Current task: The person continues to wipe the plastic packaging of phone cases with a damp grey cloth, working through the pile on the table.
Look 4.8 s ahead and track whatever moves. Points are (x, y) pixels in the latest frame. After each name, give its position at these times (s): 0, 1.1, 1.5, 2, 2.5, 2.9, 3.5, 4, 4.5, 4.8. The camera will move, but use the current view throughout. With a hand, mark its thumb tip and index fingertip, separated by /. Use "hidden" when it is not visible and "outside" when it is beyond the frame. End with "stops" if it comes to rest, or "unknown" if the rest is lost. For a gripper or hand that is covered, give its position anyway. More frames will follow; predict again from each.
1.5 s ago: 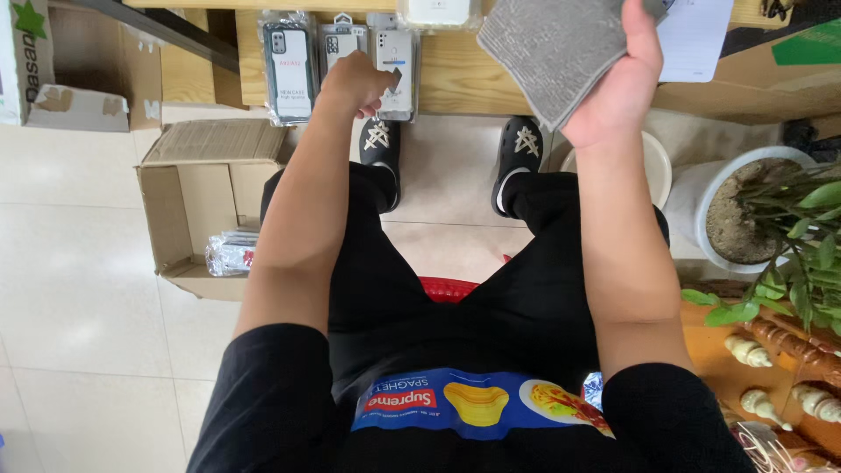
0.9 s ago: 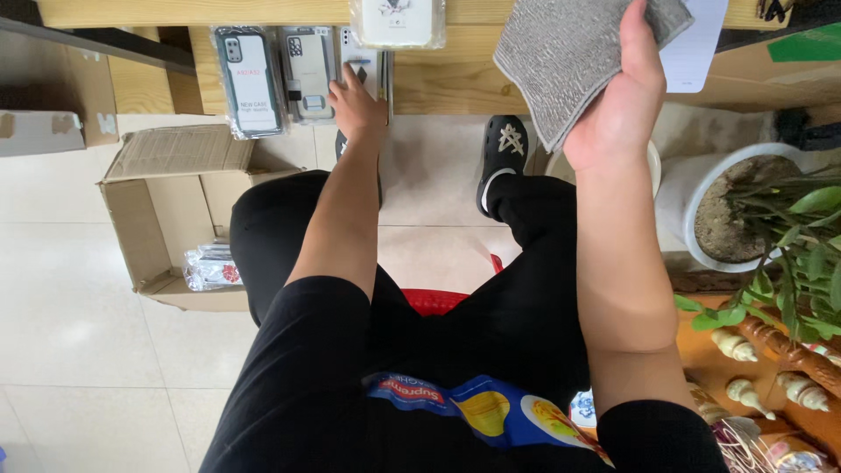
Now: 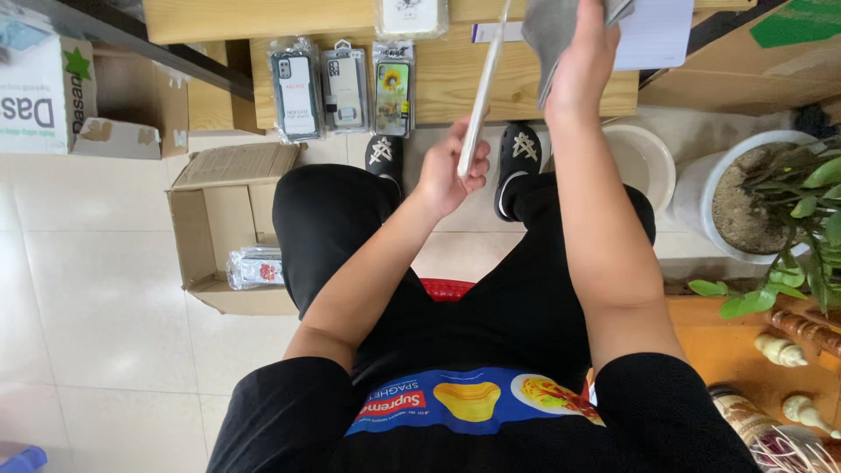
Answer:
grey cloth: (552, 37) (408, 49) (384, 88) (465, 51) (399, 72) (427, 100) (443, 81) (459, 63) (425, 100) (485, 55)
white phone case in clear plastic packaging: (484, 92) (360, 88) (333, 18) (347, 35) (351, 4) (300, 13) (340, 1) (348, 24) outside (331, 2)
left hand: (468, 161)/(486, 119) (398, 68)/(434, 57) (330, 26)/(363, 12) (349, 37)/(375, 16) (351, 42)/(372, 35) (248, 23)/outside (396, 46)/(405, 36) (411, 68)/(418, 64) (355, 36)/(344, 87) (412, 65)/(432, 65)
right hand: outside (392, 82)/(389, 19) (373, 145)/(356, 103) (483, 64)/(467, 40) (380, 141)/(368, 90) (444, 85)/(426, 82) (445, 95)/(449, 48) (462, 75)/(450, 41) (461, 93)/(440, 91) (502, 69)/(497, 47)

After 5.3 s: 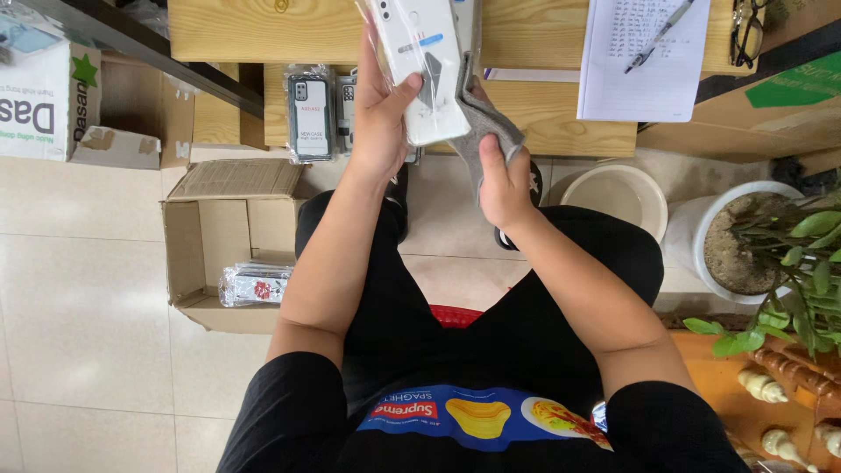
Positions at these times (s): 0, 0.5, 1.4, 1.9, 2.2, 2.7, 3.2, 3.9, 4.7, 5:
grey cloth: (484, 125) (551, 83) (528, 75) (433, 148) (474, 114) (559, 78) (460, 126) (545, 83) (509, 104) (539, 96)
white phone case in clear plastic packaging: (423, 63) (488, 112) (493, 144) (443, 65) (500, 76) (498, 125) (463, 62) (477, 106) (484, 106) (490, 106)
left hand: (418, 80)/(375, 23) (472, 137)/(469, 60) (496, 159)/(504, 94) (414, 84)/(463, 80) (440, 94)/(498, 106) (474, 170)/(497, 96) (432, 110)/(474, 87) (463, 137)/(490, 79) (491, 137)/(483, 88) (481, 120)/(482, 75)
right hand: (488, 141)/(477, 95) (563, 93)/(566, 75) (524, 91)/(534, 39) (417, 208)/(403, 154) (455, 152)/(458, 91) (587, 70)/(568, 31) (438, 173)/(441, 116) (585, 91)/(572, 80) (518, 132)/(504, 75) (591, 101)/(556, 75)

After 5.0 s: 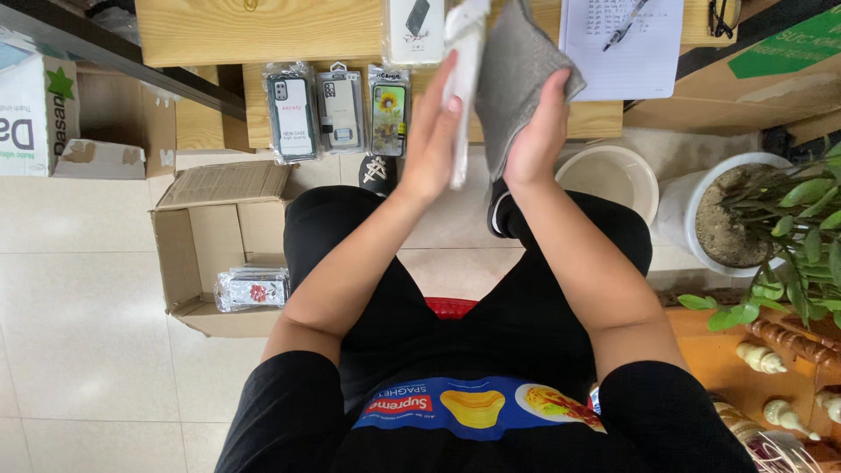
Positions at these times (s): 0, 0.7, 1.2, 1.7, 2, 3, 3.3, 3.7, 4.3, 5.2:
grey cloth: (515, 79) (463, 110) (503, 83) (406, 146) (441, 125) (511, 69) (401, 148) (465, 84) (459, 105) (472, 90)
white phone case in clear plastic packaging: (464, 92) (443, 94) (464, 103) (398, 71) (420, 74) (438, 114) (403, 78) (443, 154) (440, 159) (435, 149)
left hand: (455, 107)/(455, 62) (443, 116)/(433, 58) (438, 92)/(477, 76) (396, 84)/(398, 61) (404, 100)/(433, 56) (433, 125)/(433, 50) (354, 60)/(405, 51) (434, 123)/(460, 86) (463, 134)/(465, 117) (442, 149)/(453, 100)
right hand: (566, 81)/(532, 56) (467, 136)/(455, 77) (532, 91)/(498, 67) (402, 191)/(386, 143) (438, 161)/(420, 109) (542, 56)/(509, 66) (387, 213)/(369, 157) (448, 130)/(443, 68) (458, 161)/(437, 96) (474, 110)/(463, 67)

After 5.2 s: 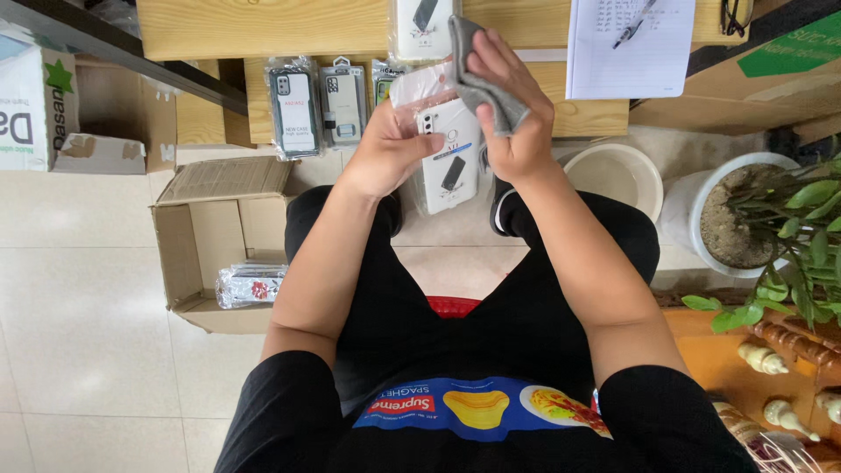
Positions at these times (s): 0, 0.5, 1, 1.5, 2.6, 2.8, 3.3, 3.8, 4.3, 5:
grey cloth: (484, 87) (455, 104) (455, 110) (499, 86) (498, 78) (474, 78) (446, 114) (451, 114) (488, 80) (503, 59)
white phone case in clear plastic packaging: (443, 147) (446, 188) (443, 194) (432, 140) (435, 143) (438, 147) (428, 193) (429, 191) (440, 168) (455, 154)
left hand: (450, 147)/(462, 97) (451, 164)/(454, 165) (461, 170)/(470, 109) (436, 135)/(431, 55) (437, 139)/(440, 59) (439, 144)/(451, 92) (457, 146)/(473, 124) (457, 164)/(460, 155) (445, 171)/(454, 92) (433, 108)/(450, 109)
right hand: (485, 108)/(475, 63) (450, 169)/(417, 122) (446, 171)/(414, 134) (517, 83)/(496, 72) (521, 60)/(511, 75) (457, 133)/(448, 76) (436, 183)/(403, 121) (445, 167)/(417, 114) (486, 95)/(484, 53) (514, 70)/(490, 76)

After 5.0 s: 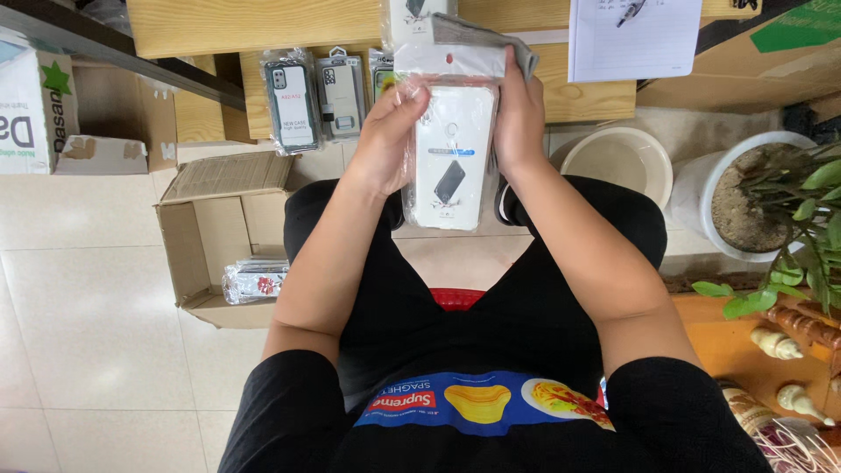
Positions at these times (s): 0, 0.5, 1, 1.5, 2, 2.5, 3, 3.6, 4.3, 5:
grey cloth: (499, 45) (442, 107) (469, 97) (505, 65) (427, 100) (441, 121) (499, 84) (460, 99) (535, 27) (445, 91)
white phone case in clear plastic packaging: (451, 147) (440, 113) (446, 131) (429, 98) (414, 40) (331, 31) (398, 37) (370, 21) (424, 38) (444, 23)
left hand: (426, 99)/(443, 99) (382, 76)/(452, 68) (459, 128)/(462, 85) (407, 69)/(419, 34) (378, 65)/(404, 37) (262, 33)/outside (433, 84)/(434, 127) (406, 61)/(423, 51) (441, 90)/(458, 106) (406, 92)/(451, 65)
right hand: (511, 56)/(487, 62) (418, 165)/(401, 99) (465, 131)/(448, 79) (546, 56)/(540, 98) (401, 159)/(382, 114) (465, 105)/(466, 132) (506, 86)/(500, 54) (476, 75)/(455, 71) (538, 37)/(541, 14) (407, 174)/(394, 100)

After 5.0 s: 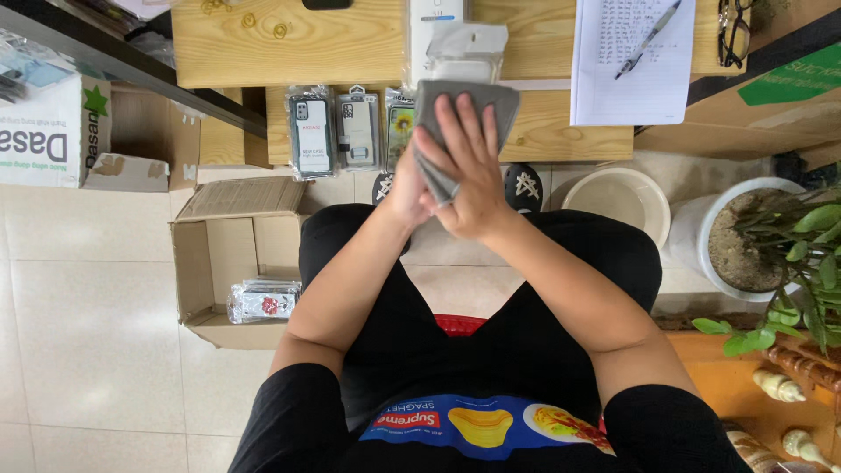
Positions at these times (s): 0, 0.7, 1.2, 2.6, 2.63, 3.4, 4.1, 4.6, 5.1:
grey cloth: (461, 129) (525, 105) (465, 139) (479, 134) (484, 133) (449, 172) (544, 112) (431, 165) (479, 117)
white phone case in clear plastic packaging: (463, 71) (448, 113) (467, 89) (441, 110) (447, 112) (392, 93) (484, 148) (422, 81) (489, 71)
left hand: (426, 128)/(467, 107) (421, 107)/(468, 85) (433, 138)/(462, 112) (443, 130)/(452, 103) (447, 134)/(456, 107) (395, 94)/(390, 68) (493, 172)/(490, 162) (363, 87)/(415, 62) (449, 126)/(478, 116)
right hand: (423, 200)/(416, 135) (519, 152)/(524, 83) (430, 191)/(425, 134) (475, 156)/(479, 103) (480, 151)/(484, 98) (455, 199)/(445, 149) (559, 105)/(539, 63) (403, 220)/(391, 169) (458, 151)/(461, 98)

